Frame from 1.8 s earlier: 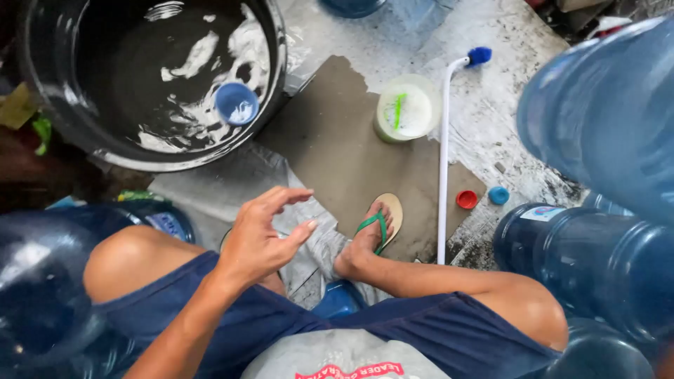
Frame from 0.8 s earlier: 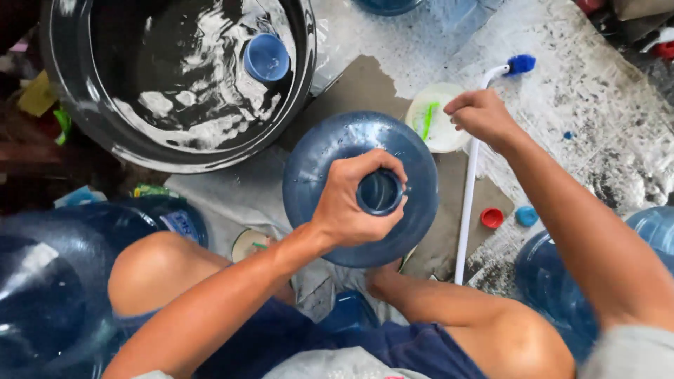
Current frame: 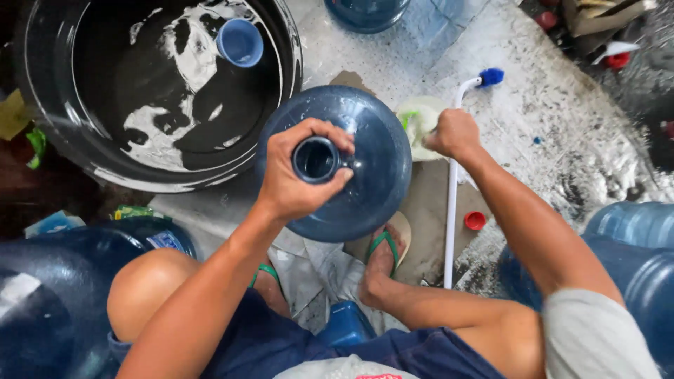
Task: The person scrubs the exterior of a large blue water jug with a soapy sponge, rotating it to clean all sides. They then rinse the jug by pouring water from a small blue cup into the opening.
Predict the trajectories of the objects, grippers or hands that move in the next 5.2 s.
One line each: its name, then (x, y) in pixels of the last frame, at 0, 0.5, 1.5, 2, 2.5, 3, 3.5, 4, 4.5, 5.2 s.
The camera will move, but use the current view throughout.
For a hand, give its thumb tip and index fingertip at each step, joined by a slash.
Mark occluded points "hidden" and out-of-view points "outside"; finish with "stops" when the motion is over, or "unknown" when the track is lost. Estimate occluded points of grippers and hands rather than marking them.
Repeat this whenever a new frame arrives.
large blue water jug: (335, 163) (312, 191) (324, 217) (306, 199) (301, 206) (299, 221) (302, 215) (318, 213) (320, 226) (319, 212)
small dark scrub brush: (432, 135) (338, 243) (398, 225) (338, 258) (400, 195) (363, 242) (354, 263) (412, 207) (362, 228) (406, 222)
left hand: (355, 168)/(344, 150) (338, 177)/(333, 173) (343, 207)/(351, 199) (301, 177)/(297, 163) (308, 185)/(302, 174) (304, 173)/(296, 159) (303, 179)/(289, 160) (324, 195)/(323, 184) (349, 207)/(337, 194) (317, 164)/(304, 163)
right hand: (427, 140)/(443, 134) (360, 283)/(341, 239) (390, 254)/(387, 230) (354, 271)/(357, 256) (394, 221)/(405, 197) (360, 264)/(361, 245) (356, 270)/(368, 255) (406, 238)/(410, 212) (353, 250)/(354, 218) (396, 244)/(404, 223)

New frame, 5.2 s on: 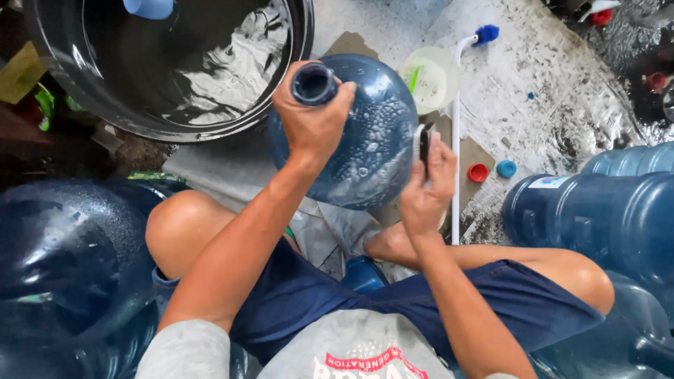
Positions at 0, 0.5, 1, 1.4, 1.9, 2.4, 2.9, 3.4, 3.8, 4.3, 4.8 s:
large blue water jug: (345, 132) (340, 145) (340, 148) (344, 134) (347, 144) (346, 158) (346, 167) (346, 155) (346, 158) (339, 156) (344, 151)
small dark scrub brush: (423, 143) (350, 196) (396, 175) (384, 186) (402, 132) (396, 138) (353, 212) (415, 178) (422, 145) (362, 205) (353, 216)
left hand: (343, 84)/(332, 81) (314, 89)/(308, 84) (333, 118)/(329, 97) (320, 94)/(314, 77) (341, 111)/(341, 96) (356, 121)/(356, 110) (359, 138)/(366, 127) (342, 110)/(339, 95) (347, 119)/(347, 104) (351, 107)/(340, 89) (355, 131)/(357, 116)
right hand: (414, 168)/(422, 143) (363, 204)/(363, 193) (395, 189)/(400, 172) (384, 182)/(393, 168) (400, 158)/(401, 135) (401, 171)/(389, 141) (373, 215)/(354, 193) (403, 196)/(420, 181) (418, 175)/(418, 154) (372, 224)/(367, 211) (373, 228)/(356, 201)

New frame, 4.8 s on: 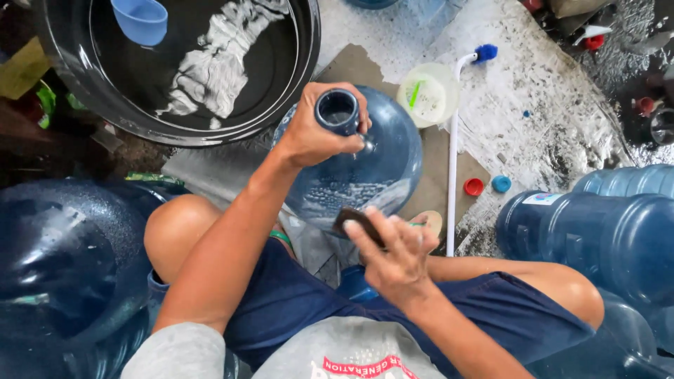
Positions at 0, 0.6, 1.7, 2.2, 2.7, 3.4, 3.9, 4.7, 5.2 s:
large blue water jug: (350, 160) (346, 161) (342, 163) (340, 162) (339, 168) (352, 183) (359, 178) (358, 149) (355, 172)
small dark scrub brush: (356, 224) (411, 177) (413, 155) (352, 201) (386, 191) (379, 217) (411, 189) (392, 185) (425, 141)
left hand: (361, 141)/(363, 127) (348, 133)/(349, 112) (357, 117)/(352, 106) (361, 140)/(369, 124) (355, 154)/(367, 141) (342, 130)/(343, 108) (348, 120)/(342, 113) (354, 113)/(345, 96) (361, 151)/(369, 140)
right hand: (374, 237)/(359, 210) (400, 201)/(415, 182) (416, 182)/(412, 151) (378, 224)/(356, 193) (396, 217)/(387, 194) (392, 222)/(391, 207) (406, 208)/(410, 193) (412, 209)/(397, 184) (436, 176)/(416, 145)

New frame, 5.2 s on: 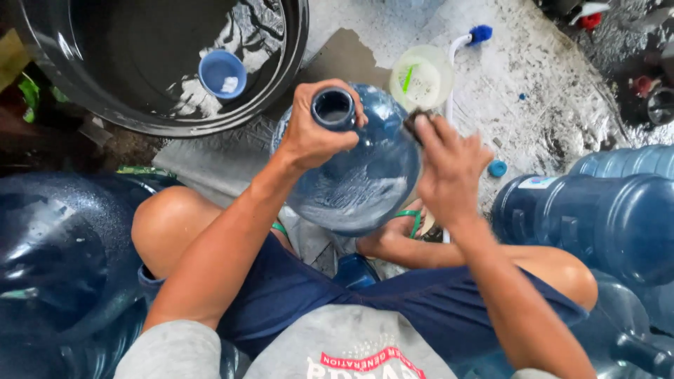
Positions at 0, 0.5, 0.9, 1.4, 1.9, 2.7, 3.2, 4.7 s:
large blue water jug: (348, 158) (346, 169) (343, 179) (343, 164) (347, 162) (351, 175) (342, 176) (348, 169)
small dark scrub brush: (418, 125) (351, 222) (363, 218) (382, 204) (410, 168) (411, 137) (383, 123) (418, 144)
left hand: (353, 137)/(360, 125) (363, 156)/(370, 149) (366, 168)/(370, 151) (354, 132)/(350, 118) (330, 101)/(328, 91) (369, 134)/(366, 120) (381, 127)/(376, 92) (343, 121)/(342, 101)
right hand: (430, 161)/(409, 129) (380, 235)/(356, 211) (382, 236)/(363, 203) (391, 216)/(392, 199) (398, 197)/(409, 177) (426, 165)/(399, 136) (398, 151)/(374, 134) (424, 172)/(411, 148)

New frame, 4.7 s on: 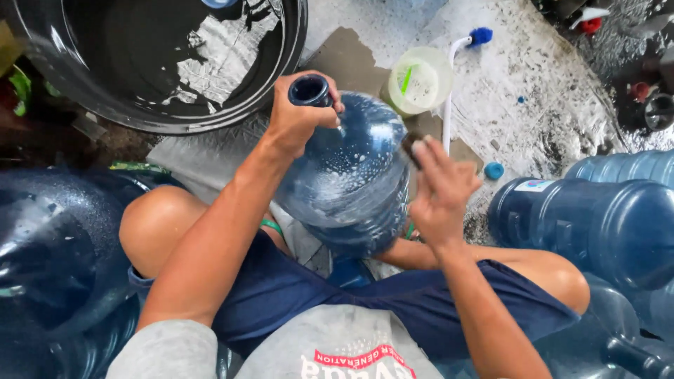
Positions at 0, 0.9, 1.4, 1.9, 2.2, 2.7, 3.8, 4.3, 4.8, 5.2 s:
large blue water jug: (344, 172) (333, 175) (349, 181) (354, 187) (357, 191) (337, 201) (337, 162) (336, 172) (340, 184) (335, 173)
small dark scrub brush: (415, 148) (388, 173) (336, 213) (372, 187) (347, 233) (405, 169) (366, 201) (395, 156) (391, 157) (383, 194)
left hand: (340, 124)/(339, 104) (328, 136)/(326, 116) (344, 157)/(347, 133) (353, 159)/(354, 139) (368, 157)/(363, 135) (365, 170)/(377, 156) (301, 96)/(293, 75) (313, 110)/(307, 84) (328, 133)/(325, 106) (320, 122)/(315, 97)
right hand: (421, 176)/(408, 152) (386, 205)/(380, 187) (376, 229)/(341, 209) (403, 214)/(375, 189) (384, 241)/(350, 219) (412, 197)/(398, 174) (372, 218)/(372, 201) (395, 178)/(393, 156) (389, 161)/(388, 144) (389, 204)/(396, 180)

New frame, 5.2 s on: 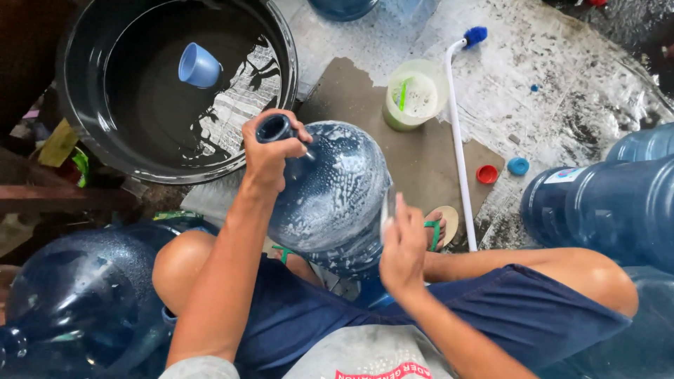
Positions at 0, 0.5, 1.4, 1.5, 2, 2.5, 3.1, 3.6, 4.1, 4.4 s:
large blue water jug: (331, 196) (328, 195) (336, 188) (345, 194) (344, 180) (347, 187) (351, 201) (356, 206) (354, 202) (353, 196)
small dark scrub brush: (388, 208) (390, 169) (394, 181) (395, 149) (396, 202) (405, 172) (411, 210) (404, 192) (399, 200) (405, 198)
left hand: (309, 152)/(300, 131) (301, 151)/(290, 130) (298, 145)/(292, 130) (306, 149)/(300, 133) (291, 135)/(286, 126) (281, 157)/(265, 158) (286, 184)/(270, 187) (309, 207)/(285, 210) (304, 203)/(281, 207) (299, 198)/(278, 204)
right hand: (394, 217)/(399, 192) (394, 191)/(394, 166) (396, 199)/(400, 174) (399, 158)/(395, 141) (393, 213)/(406, 190) (402, 190)/(413, 169) (405, 225)/(419, 202) (410, 209)/(415, 184) (406, 215)/(412, 188) (404, 216)/(415, 192)

